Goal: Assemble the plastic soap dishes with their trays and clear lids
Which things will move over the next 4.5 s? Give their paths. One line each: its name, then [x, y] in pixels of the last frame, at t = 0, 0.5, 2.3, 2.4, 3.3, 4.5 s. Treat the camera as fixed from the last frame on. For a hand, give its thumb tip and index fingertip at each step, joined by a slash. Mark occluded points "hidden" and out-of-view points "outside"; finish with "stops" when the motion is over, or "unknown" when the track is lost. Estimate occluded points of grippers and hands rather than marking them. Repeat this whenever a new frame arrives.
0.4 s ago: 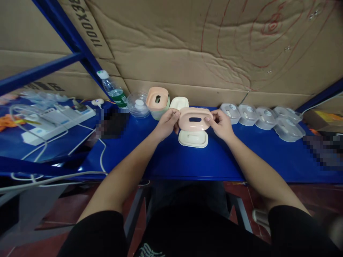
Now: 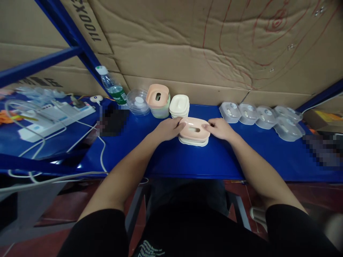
pink soap dish: [194, 130] [193, 135] [193, 135] [193, 135] [192, 136] [253, 139]
clear plastic lid: [139, 101] [139, 101] [181, 102] [195, 116] [193, 132] [254, 137]
left hand: [185, 123]/[183, 126] [180, 117]/[177, 118] [168, 97]/[166, 108] unknown
right hand: [202, 124]/[211, 130] [199, 131]/[210, 136] [209, 118]/[208, 110] [209, 121]/[207, 116] [203, 128]/[211, 141] [199, 129]/[198, 122]

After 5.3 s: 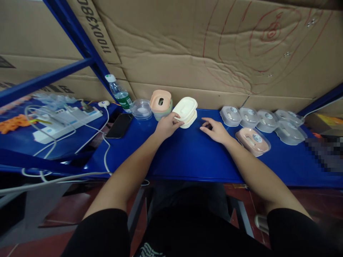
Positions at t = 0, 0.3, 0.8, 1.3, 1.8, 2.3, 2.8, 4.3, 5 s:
cream soap dish tray: [184, 110] [193, 114] [195, 140] [194, 140] [192, 145] [192, 145] [192, 145] hidden hidden
pink soap dish: [161, 101] [161, 101] [161, 101] [161, 101] [167, 89] [193, 127] [191, 140] [188, 142] [188, 142]
clear plastic lid: [142, 109] [142, 109] [142, 109] [142, 109] [142, 109] [142, 109] [142, 109] [139, 93] [191, 128]
left hand: [182, 123]/[179, 119] [187, 128]/[183, 124] [189, 136]/[185, 136] [162, 113]/[160, 111] [166, 111]/[158, 106] [181, 121]/[176, 126] [181, 132]/[182, 134] [143, 100]/[136, 102] [184, 122]/[185, 122]
right hand: [200, 129]/[200, 120] [211, 116]/[208, 111] [200, 135]/[201, 133] [200, 136]/[200, 133] [198, 132]/[198, 120] [205, 125]/[204, 120] [199, 133]/[209, 140] [196, 132]/[202, 135] [200, 124]/[208, 135]

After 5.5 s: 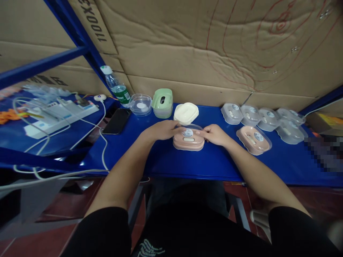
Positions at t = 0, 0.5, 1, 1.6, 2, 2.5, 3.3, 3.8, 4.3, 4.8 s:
pink soap dish: [189, 140] [189, 141] [190, 139] [198, 137] [219, 144] [247, 136] stops
clear plastic lid: [189, 134] [189, 136] [190, 136] [198, 134] [220, 141] [248, 134] stops
cream soap dish tray: [186, 113] [186, 113] [186, 113] [186, 113] [186, 113] [186, 113] [189, 113] [187, 112] [198, 127] [193, 139]
left hand: [186, 129]/[182, 132] [187, 135]/[180, 136] [188, 133]/[177, 134] [192, 130]/[184, 138] [195, 148]/[195, 148] [193, 134]/[192, 130] [185, 127]/[180, 114] [183, 122]/[180, 114] [190, 137]/[186, 129] [180, 119]/[176, 106]
right hand: [194, 131]/[206, 140] [195, 134]/[205, 141] [196, 133]/[207, 137] [207, 126]/[211, 124] [204, 141]/[199, 145] [197, 136]/[193, 138] [233, 112]/[233, 115] [212, 113]/[214, 115] [205, 120]/[206, 121] [201, 133]/[208, 136]

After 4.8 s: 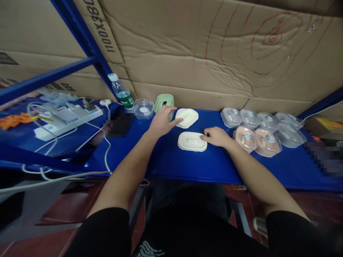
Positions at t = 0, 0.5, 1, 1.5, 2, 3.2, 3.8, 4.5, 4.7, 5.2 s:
green soap dish: [164, 102] [165, 105] [165, 95] [190, 124] [189, 139] stops
clear plastic lid: [144, 109] [144, 109] [144, 109] [144, 109] [144, 109] [145, 107] [146, 108] [193, 120] [193, 126] [188, 136]
left hand: [180, 122]/[176, 110] [166, 117]/[162, 112] [162, 101]/[154, 105] [181, 113]/[181, 116] [180, 133]/[175, 139] [154, 111]/[153, 109] [147, 113]/[144, 112] [182, 116]/[182, 112] [183, 120]/[185, 117] [182, 130]/[182, 132]
right hand: [200, 137]/[207, 139] [196, 138]/[204, 140] [196, 134]/[198, 131] [201, 124]/[206, 129] [198, 135]/[207, 141] [195, 136]/[205, 142] [195, 137]/[205, 141] [204, 122]/[206, 127] [202, 122]/[208, 133] [195, 133]/[204, 141]

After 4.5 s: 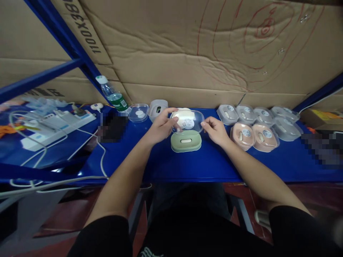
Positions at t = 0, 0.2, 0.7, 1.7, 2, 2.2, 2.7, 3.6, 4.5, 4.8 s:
green soap dish: [186, 141] [186, 141] [186, 141] [196, 137] [206, 123] [211, 116] stops
clear plastic lid: [188, 121] [188, 126] [184, 137] [196, 135] [206, 120] [212, 113] stops
cream soap dish tray: [184, 116] [184, 116] [184, 116] [184, 116] [184, 116] [184, 118] [189, 123] [186, 141] stops
gray soap dish: [158, 109] [158, 109] [158, 109] [158, 109] [158, 109] [158, 109] [158, 109] [159, 111] [191, 124] [186, 134]
left hand: [177, 116]/[177, 113] [178, 121]/[180, 118] [178, 131]/[179, 133] [189, 131]/[181, 146] [180, 126]/[179, 129] [180, 127]/[178, 122] [182, 134]/[179, 131] [156, 122]/[154, 116] [175, 126]/[173, 129] [175, 127]/[177, 130]
right hand: [200, 121]/[203, 126] [198, 122]/[205, 132] [192, 133]/[202, 140] [191, 138]/[192, 128] [204, 131]/[203, 123] [199, 132]/[197, 122] [197, 131]/[201, 115] [193, 143]/[190, 132] [200, 122]/[201, 124] [194, 129]/[203, 136]

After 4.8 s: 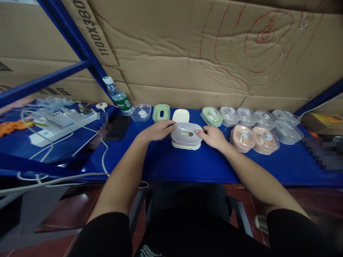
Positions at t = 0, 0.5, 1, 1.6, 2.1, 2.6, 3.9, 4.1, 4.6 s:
gray soap dish: [186, 134] [186, 139] [186, 140] [186, 140] [186, 140] [188, 144] [198, 123] [198, 121] [194, 116]
clear plastic lid: [141, 113] [141, 113] [142, 113] [143, 100] [188, 134] [189, 140] [198, 121] [197, 119] [194, 114]
cream soap dish tray: [181, 116] [181, 116] [181, 116] [181, 116] [181, 116] [181, 116] [181, 116] [177, 116] [179, 132]
left hand: [177, 127]/[178, 130] [179, 133]/[174, 138] [147, 117]/[145, 113] [144, 104]/[137, 106] [183, 124]/[182, 127] [184, 130]/[178, 139] [190, 135]/[188, 128] [186, 132]/[185, 124] [185, 133]/[181, 135]
right hand: [195, 130]/[204, 137] [192, 136]/[202, 142] [192, 137]/[203, 142] [194, 133]/[202, 138] [194, 131]/[195, 120] [193, 133]/[195, 135] [199, 133]/[201, 118] [202, 128]/[202, 121] [195, 137]/[193, 128]

